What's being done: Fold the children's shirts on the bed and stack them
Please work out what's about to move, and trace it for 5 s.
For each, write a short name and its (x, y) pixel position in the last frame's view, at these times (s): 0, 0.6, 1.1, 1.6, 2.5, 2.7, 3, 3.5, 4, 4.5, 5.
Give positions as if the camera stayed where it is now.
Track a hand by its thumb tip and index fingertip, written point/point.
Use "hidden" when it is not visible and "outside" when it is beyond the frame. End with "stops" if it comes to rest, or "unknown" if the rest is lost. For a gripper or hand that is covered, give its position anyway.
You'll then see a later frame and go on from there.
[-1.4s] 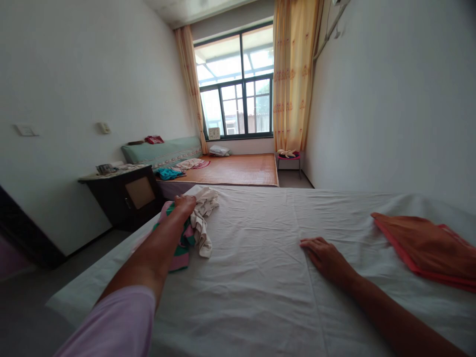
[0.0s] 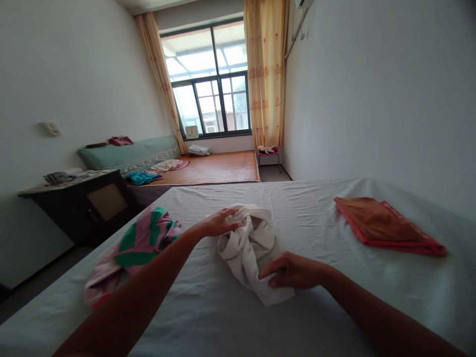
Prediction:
white T-shirt with cartoon print: (250, 250) (226, 245) (230, 245) (255, 215) (249, 210) (255, 217) (258, 237) (259, 240) (258, 245) stops
left hand: (238, 226)/(239, 214) (168, 210)/(169, 208) (176, 216)/(179, 218) (195, 173)/(196, 176) (204, 212)/(208, 206) (186, 234)/(194, 236) (186, 271)/(194, 274) unknown
right hand: (274, 286)/(260, 277) (264, 220)/(263, 214) (269, 211)/(265, 209) (316, 156)/(316, 150) (307, 213)/(298, 210) (327, 227)/(325, 229) (338, 270)/(334, 272) (339, 260)/(332, 258) (287, 229)/(281, 221) (301, 230)/(298, 218) (304, 234)/(299, 222)

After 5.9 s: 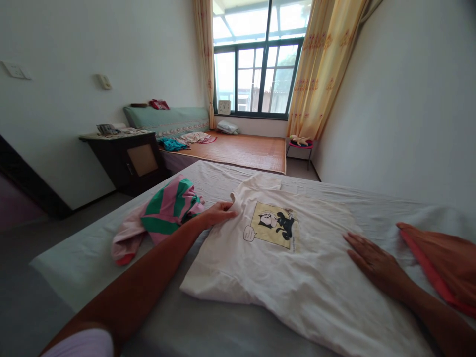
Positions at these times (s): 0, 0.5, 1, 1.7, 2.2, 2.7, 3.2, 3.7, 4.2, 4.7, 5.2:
white T-shirt with cartoon print: (283, 248) (283, 248) (284, 249) (284, 248) (285, 248) (287, 236) (297, 222) stops
left hand: (240, 213)/(240, 215) (238, 224)/(233, 226) (237, 210)/(233, 216) (233, 219)/(237, 208) (204, 248)/(219, 247) (228, 212)/(230, 214) (236, 210)/(235, 202) (235, 216)/(234, 210) (248, 223)/(256, 219) (254, 236)/(261, 229) (261, 212)/(263, 214)
right hand: (351, 257)/(343, 239) (351, 257)/(343, 239) (351, 255)/(344, 238) (358, 258)/(350, 241) outside/(353, 340) unknown

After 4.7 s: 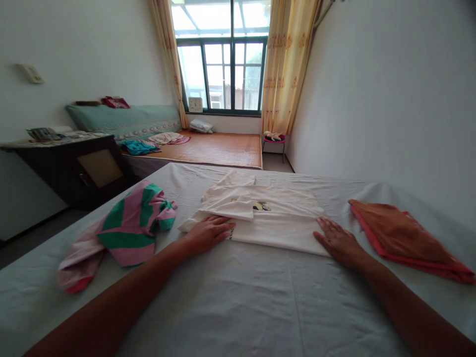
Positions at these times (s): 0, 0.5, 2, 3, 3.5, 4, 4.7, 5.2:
white T-shirt with cartoon print: (266, 214) (265, 217) (259, 217) (262, 214) (259, 215) (263, 215) (268, 216) (265, 225)
left hand: (226, 233)/(234, 226) (234, 209)/(236, 210) (206, 207)/(213, 208) (225, 216)/(230, 209) (226, 220)/(231, 209) (218, 187)/(216, 188) (229, 172)/(229, 172) (206, 221)/(214, 211)
right hand: (316, 235)/(316, 221) (318, 235)/(316, 221) (247, 208)/(248, 203) (244, 215)/(246, 206) (289, 204)/(295, 198) unknown

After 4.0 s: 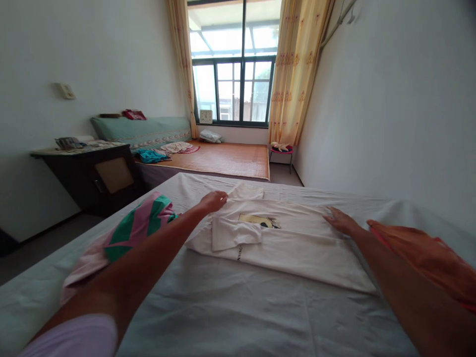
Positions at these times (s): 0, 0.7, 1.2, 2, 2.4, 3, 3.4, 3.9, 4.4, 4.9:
white T-shirt with cartoon print: (275, 234) (280, 234) (278, 246) (276, 246) (278, 248) (279, 246) (278, 247) (275, 244) stops
left hand: (228, 201)/(226, 202) (239, 185)/(239, 186) (216, 239)/(224, 228) (209, 248)/(215, 248) (205, 248)/(206, 247) (216, 219)/(217, 208) (221, 222)/(230, 215) (243, 243)/(250, 233) unknown

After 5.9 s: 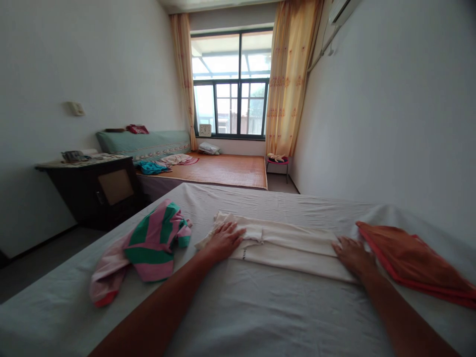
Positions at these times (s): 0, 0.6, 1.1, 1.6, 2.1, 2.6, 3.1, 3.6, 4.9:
white T-shirt with cartoon print: (277, 246) (275, 245) (260, 243) (255, 242) (258, 242) (236, 234) (229, 235) (230, 237) (250, 238)
right hand: (336, 243)/(337, 242) (337, 249)/(342, 255) (288, 232)/(289, 227) (283, 227)/(286, 230) (289, 248)/(296, 249) (234, 227)/(235, 223) (254, 227)/(250, 223) (240, 235)/(241, 226) (262, 231)/(263, 223)

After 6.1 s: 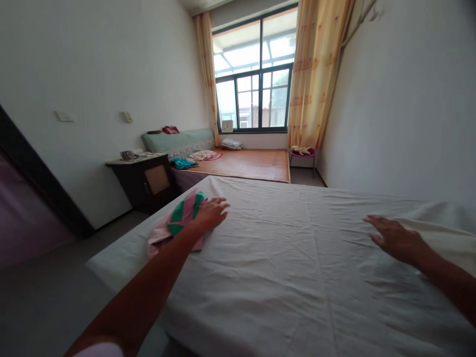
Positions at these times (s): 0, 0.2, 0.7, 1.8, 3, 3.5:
green and pink striped shirt: (187, 215) (196, 218) (237, 203) (282, 244) (288, 239) (284, 228)
left hand: (227, 213)/(229, 207) (198, 208)/(191, 201) (242, 183)/(243, 187) (242, 205)/(244, 200) (238, 208)/(238, 206) (234, 203)/(233, 205)

